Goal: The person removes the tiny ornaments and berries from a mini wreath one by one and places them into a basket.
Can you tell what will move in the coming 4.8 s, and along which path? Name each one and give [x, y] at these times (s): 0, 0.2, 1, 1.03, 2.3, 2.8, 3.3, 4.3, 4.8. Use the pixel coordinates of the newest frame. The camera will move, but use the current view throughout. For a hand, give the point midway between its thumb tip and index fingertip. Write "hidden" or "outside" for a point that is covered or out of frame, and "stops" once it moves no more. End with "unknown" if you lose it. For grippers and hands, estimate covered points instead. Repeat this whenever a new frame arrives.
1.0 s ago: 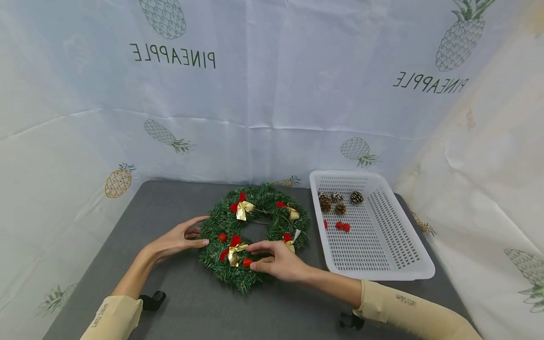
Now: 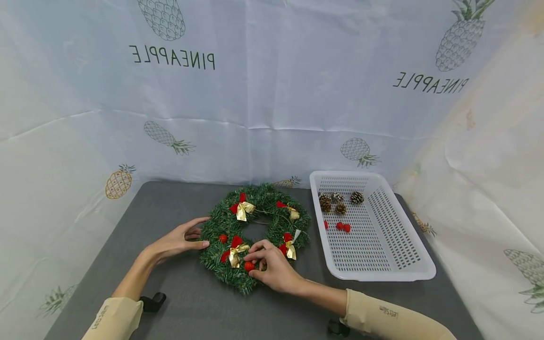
small red berry ornament: [249, 266] [249, 266] [249, 259] [250, 258] [306, 193] [333, 178] [335, 195] [330, 229] [329, 233]
right hand: [244, 271] [243, 271] [244, 262] [244, 261] [304, 195] [334, 180] [337, 198] [332, 231] [330, 236]

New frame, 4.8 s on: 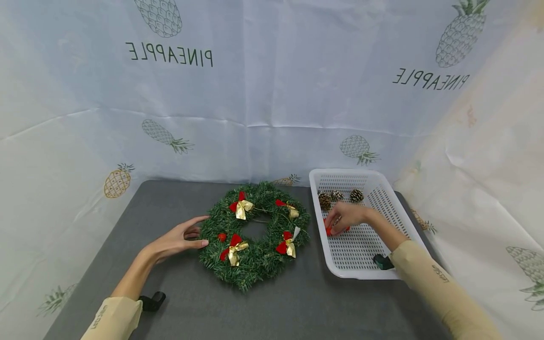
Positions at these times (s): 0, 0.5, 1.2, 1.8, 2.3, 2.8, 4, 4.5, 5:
right hand: [330, 234] [331, 232] [329, 226] [331, 214] [327, 204] [315, 197] [262, 192] [239, 207] [221, 226]

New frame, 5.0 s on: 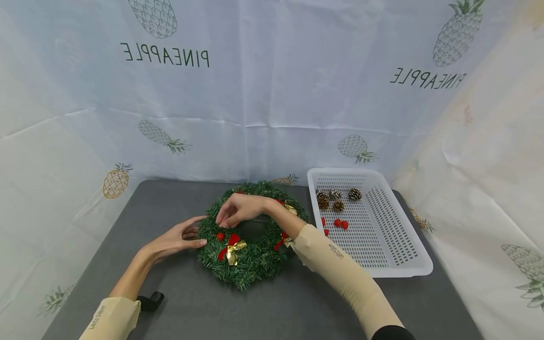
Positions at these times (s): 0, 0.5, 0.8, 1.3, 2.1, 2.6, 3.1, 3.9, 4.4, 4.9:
small red berry ornament: [220, 236] [220, 236] [219, 237] [218, 234] [222, 221] [232, 209] [246, 200] [279, 191] [306, 190] [326, 204]
right hand: [219, 226] [216, 235] [216, 240] [214, 239] [218, 222] [228, 211] [242, 203] [277, 193] [306, 192] [328, 207]

